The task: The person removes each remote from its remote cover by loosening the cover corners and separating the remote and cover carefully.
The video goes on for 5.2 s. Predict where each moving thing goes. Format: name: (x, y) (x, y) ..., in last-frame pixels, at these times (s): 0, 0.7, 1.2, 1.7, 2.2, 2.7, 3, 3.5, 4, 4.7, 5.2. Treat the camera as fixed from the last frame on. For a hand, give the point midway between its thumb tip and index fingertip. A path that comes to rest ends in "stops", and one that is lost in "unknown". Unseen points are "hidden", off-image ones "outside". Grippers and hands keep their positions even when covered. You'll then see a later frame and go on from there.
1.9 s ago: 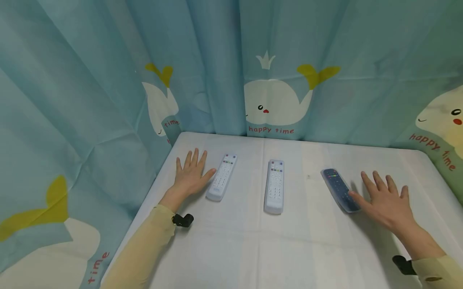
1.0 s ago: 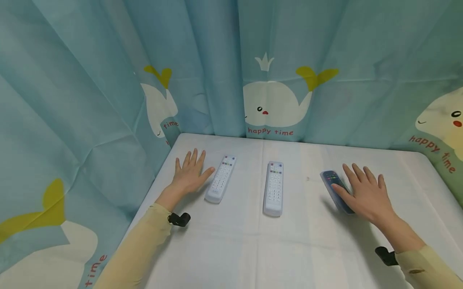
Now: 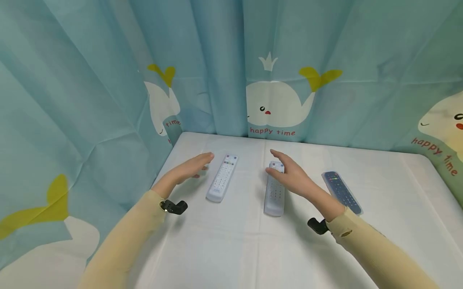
white remote control: (223, 177) (223, 177) (223, 177) (223, 177) (222, 178) (224, 175) (226, 171) (230, 163) stops
translucent silicone remote cover: (223, 177) (223, 177) (223, 177) (223, 177) (222, 178) (224, 175) (226, 171) (230, 163) stops
left hand: (212, 155) (215, 163) (214, 166) (216, 167) (220, 170) (220, 166) (222, 163) (225, 157) stops
right hand: (269, 160) (238, 165) (237, 168) (236, 170) (234, 171) (232, 167) (235, 163) (236, 158) (237, 155) (236, 155) (235, 158)

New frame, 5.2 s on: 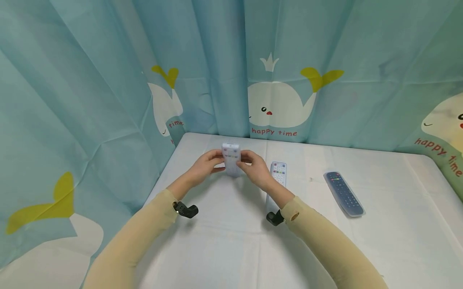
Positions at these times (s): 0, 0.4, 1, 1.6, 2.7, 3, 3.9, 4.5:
white remote control: (231, 160) (227, 168) (224, 186) (226, 192) (228, 187) (229, 181) (232, 167) (231, 168)
translucent silicone remote cover: (231, 160) (227, 168) (224, 186) (226, 192) (228, 187) (229, 181) (232, 167) (231, 168)
left hand: (225, 155) (223, 162) (224, 176) (223, 182) (227, 174) (226, 169) (225, 159) (227, 158)
right hand: (236, 158) (232, 169) (230, 186) (237, 183) (235, 177) (236, 173) (237, 162) (236, 157)

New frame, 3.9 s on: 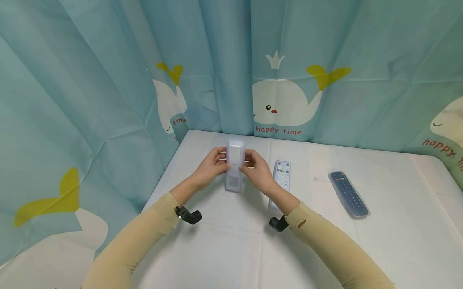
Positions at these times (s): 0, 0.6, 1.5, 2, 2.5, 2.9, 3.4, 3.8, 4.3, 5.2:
right hand: (240, 160) (240, 156) (244, 145) (242, 146) (241, 147) (241, 150) (238, 154) (236, 155) (238, 154) (233, 154)

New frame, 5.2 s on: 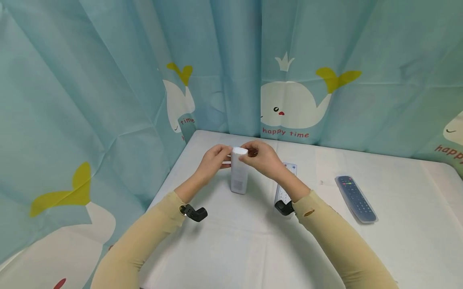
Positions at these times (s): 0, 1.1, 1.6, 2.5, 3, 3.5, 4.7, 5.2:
translucent silicone remote cover: (239, 173) (239, 178) (240, 177) (241, 180) (241, 182) (243, 183) (238, 182) (239, 183)
left hand: (232, 149) (232, 167) (231, 168) (249, 166) (251, 169) (250, 176) (229, 174) (231, 173)

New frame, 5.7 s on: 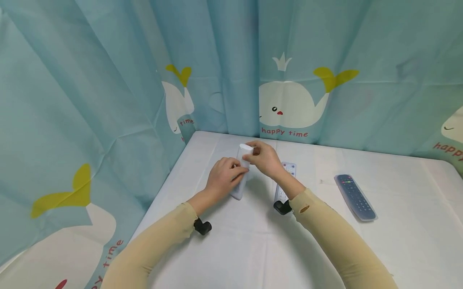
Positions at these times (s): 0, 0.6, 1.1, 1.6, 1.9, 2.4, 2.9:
left hand: (246, 173) (246, 180) (234, 174) (239, 180) (242, 178) (246, 179) (247, 178)
right hand: (245, 151) (245, 151) (247, 149) (254, 141) (250, 146) stops

